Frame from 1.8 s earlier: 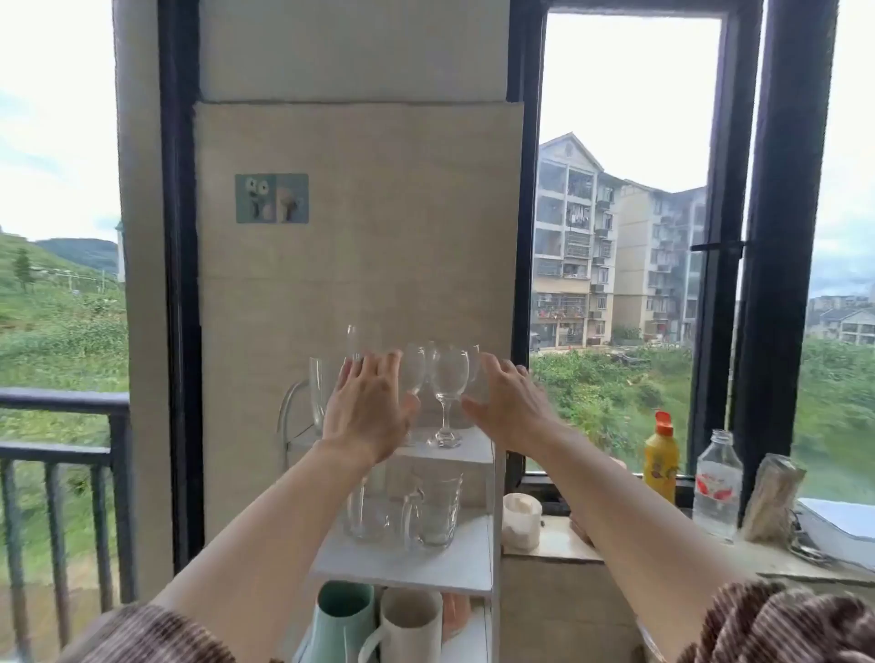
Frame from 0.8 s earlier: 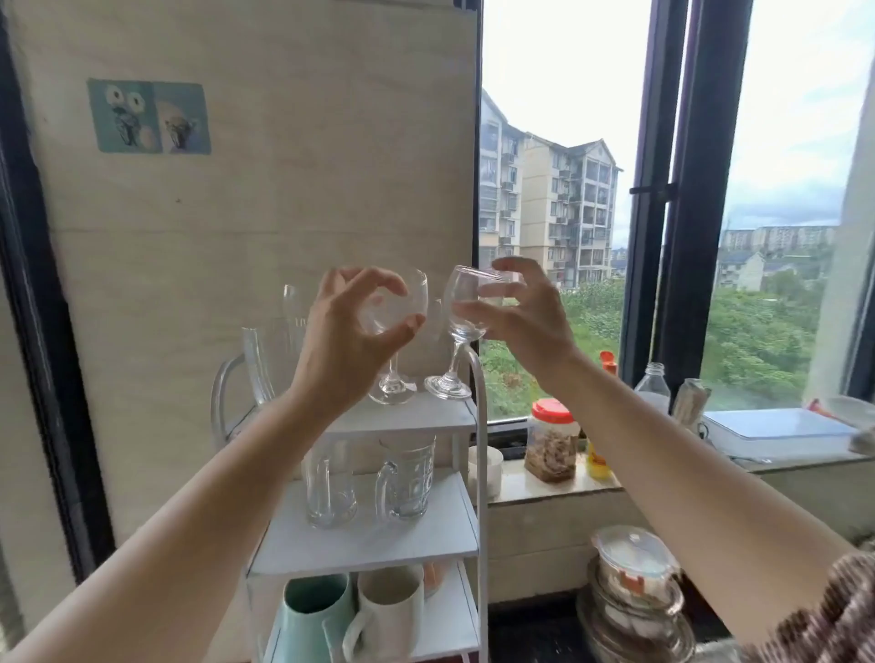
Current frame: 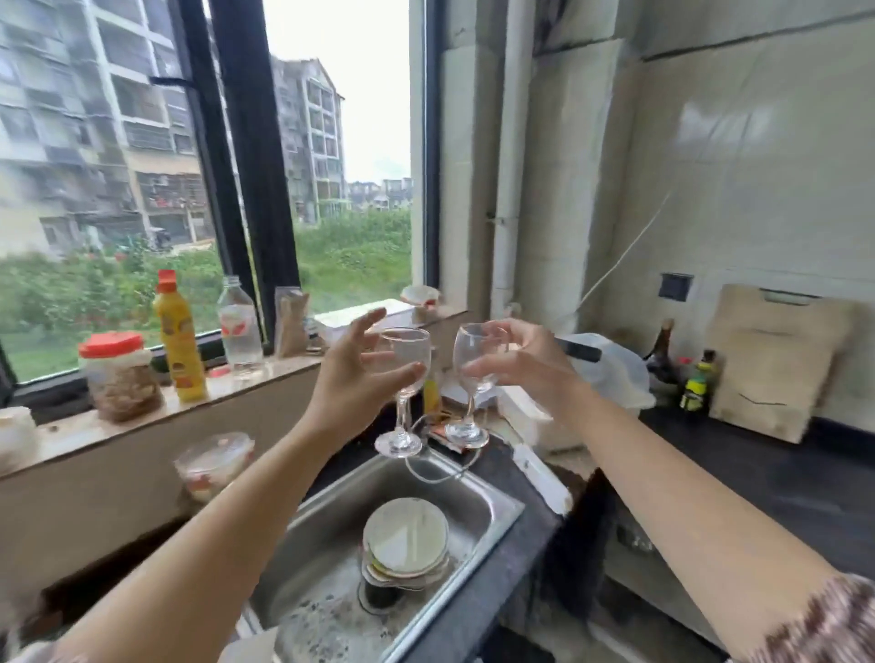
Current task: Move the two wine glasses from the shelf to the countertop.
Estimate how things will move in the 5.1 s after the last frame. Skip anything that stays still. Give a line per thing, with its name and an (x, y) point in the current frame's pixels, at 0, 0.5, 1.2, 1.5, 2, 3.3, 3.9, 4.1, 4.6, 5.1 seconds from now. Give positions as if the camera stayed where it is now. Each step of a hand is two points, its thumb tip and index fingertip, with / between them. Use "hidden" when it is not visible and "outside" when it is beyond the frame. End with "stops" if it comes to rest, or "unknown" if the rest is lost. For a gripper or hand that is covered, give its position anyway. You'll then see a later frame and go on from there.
small clear wine glass: (403, 380) (731, 414) outside outside outside outside stops
small clear wine glass: (474, 375) (805, 430) outside outside outside outside stops
left hand: (425, 371)/(390, 307) (766, 414)/(734, 361) outside outside outside outside (791, 461)/(752, 443) (735, 496)/(693, 484) (475, 528)/(432, 515) (43, 472)/outside
right hand: (465, 374)/(471, 334) (795, 428)/(802, 396) outside outside outside outside (826, 471)/(797, 446) (773, 490)/(736, 456) (507, 510)/(478, 468) (140, 446)/(130, 397)

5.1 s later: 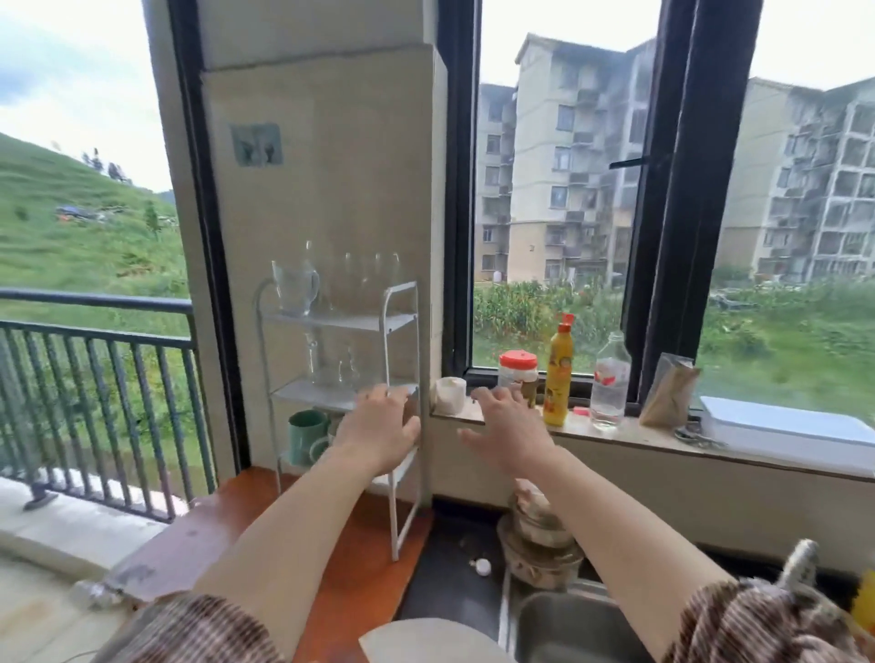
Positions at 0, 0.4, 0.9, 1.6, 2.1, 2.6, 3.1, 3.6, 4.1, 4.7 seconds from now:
small clear wine glass: (350, 278) (350, 278) (350, 278) (335, 231) (434, 266) (771, 508) hidden hidden hidden hidden
small clear wine glass: (387, 276) (387, 276) (387, 276) (370, 234) (484, 279) outside hidden hidden hidden hidden
left hand: (415, 414)/(406, 393) (349, 292)/(352, 277) (359, 270)/(350, 243) (345, 227)/(333, 219) (448, 266)/(433, 246) (823, 533)/(769, 416) unknown
right hand: (460, 427)/(473, 394) (383, 299)/(401, 278) (372, 267)/(386, 248) (363, 230)/(376, 225) (471, 267)/(495, 251) outside unknown

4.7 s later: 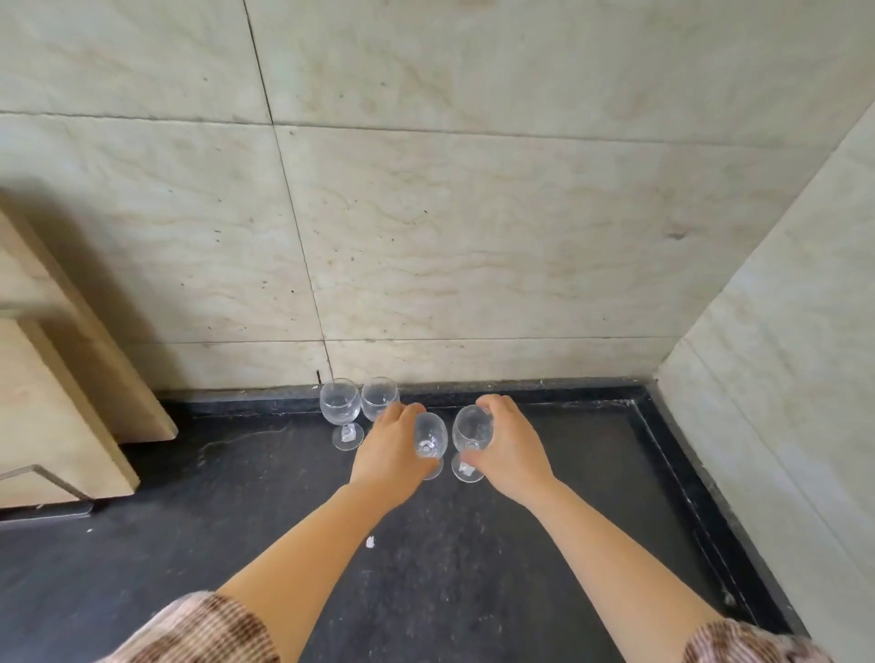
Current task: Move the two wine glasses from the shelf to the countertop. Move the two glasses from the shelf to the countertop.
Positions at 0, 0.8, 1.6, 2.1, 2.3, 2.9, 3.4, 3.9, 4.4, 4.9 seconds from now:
small clear wine glass: (429, 440) (430, 406) (433, 399) stops
small clear wine glass: (472, 437) (462, 406) (472, 395) stops
left hand: (436, 455)/(426, 410) (442, 407)/(425, 371) (364, 406)/(357, 373) outside unknown
right hand: (462, 449)/(471, 405) (459, 409)/(464, 372) (404, 401)/(411, 371) outside/(61, 620) outside unknown

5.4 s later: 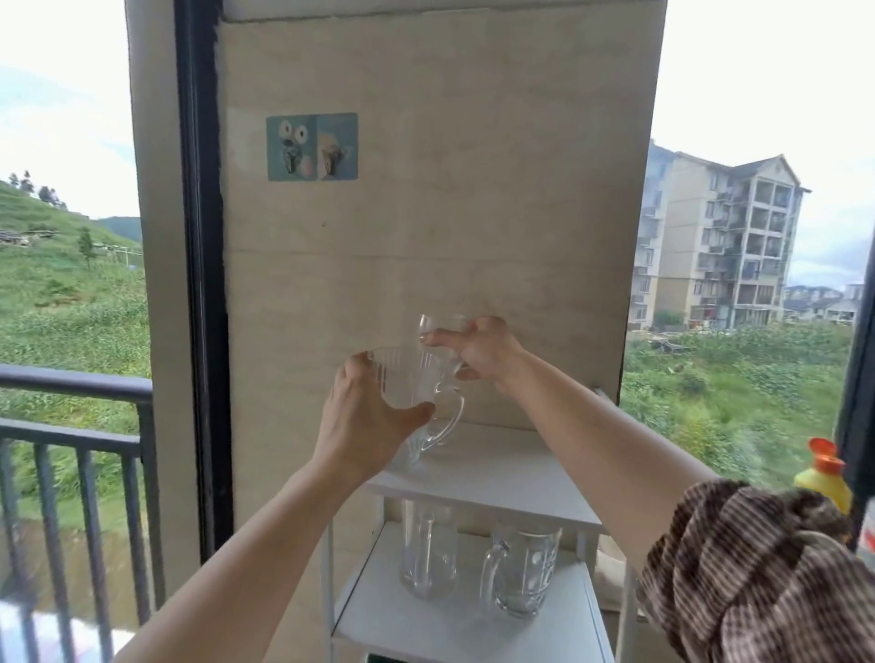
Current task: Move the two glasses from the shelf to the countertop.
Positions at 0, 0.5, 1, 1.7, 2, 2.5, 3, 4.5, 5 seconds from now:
large clear wine glass: (442, 362) (606, 327) outside hidden hidden hidden hidden hidden hidden
ribbed glass mug: (407, 403) (514, 378) outside hidden hidden hidden hidden hidden hidden
left hand: (433, 401)/(379, 358) (584, 390)/(479, 315) unknown
right hand: (416, 338)/(444, 340) (599, 284)/(626, 310) unknown

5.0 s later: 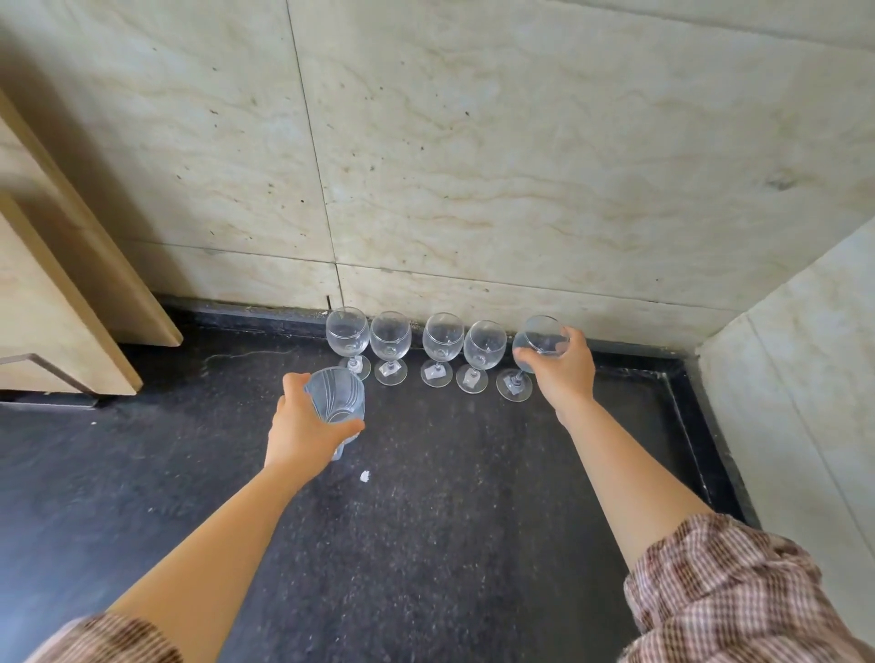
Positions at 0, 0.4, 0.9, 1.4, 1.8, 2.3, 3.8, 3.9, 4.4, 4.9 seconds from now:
left hand: (360, 423)/(316, 383) (364, 418)/(318, 380) (276, 445)/(235, 414) outside unknown
right hand: (517, 349)/(558, 327) (514, 355)/(557, 340) (364, 425)/(390, 398) outside unknown

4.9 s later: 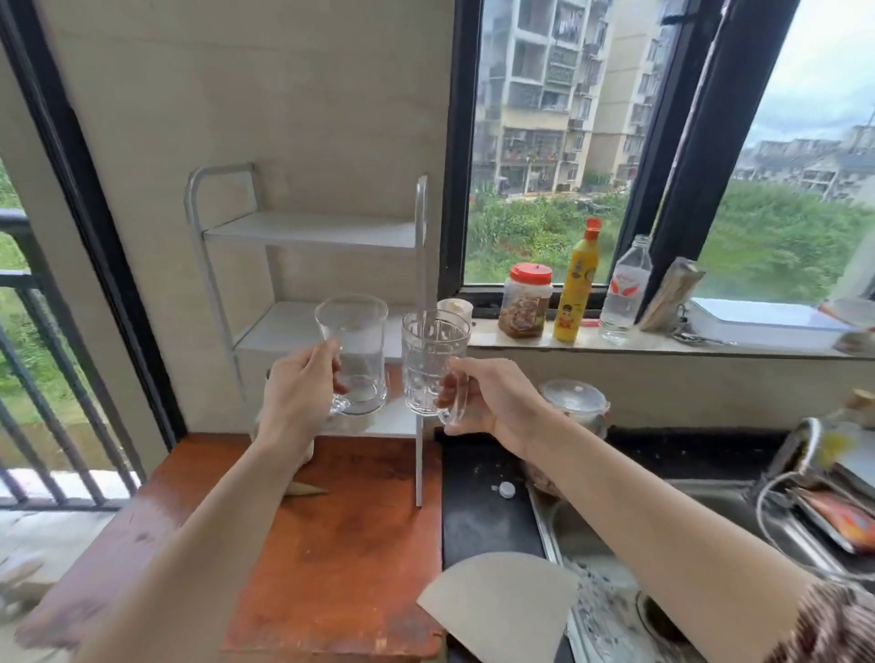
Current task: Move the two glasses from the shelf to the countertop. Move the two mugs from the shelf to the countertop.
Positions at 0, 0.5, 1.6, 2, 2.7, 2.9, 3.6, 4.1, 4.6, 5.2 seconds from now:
tall smooth glass mug: (354, 354) (770, 566) hidden hidden hidden hidden hidden hidden hidden hidden
patterned glass mug: (435, 362) outside hidden hidden hidden hidden hidden hidden hidden hidden
left hand: (335, 339)/(339, 374) (743, 532)/(767, 582) unknown
right hand: (446, 365)/(434, 380) outside unknown

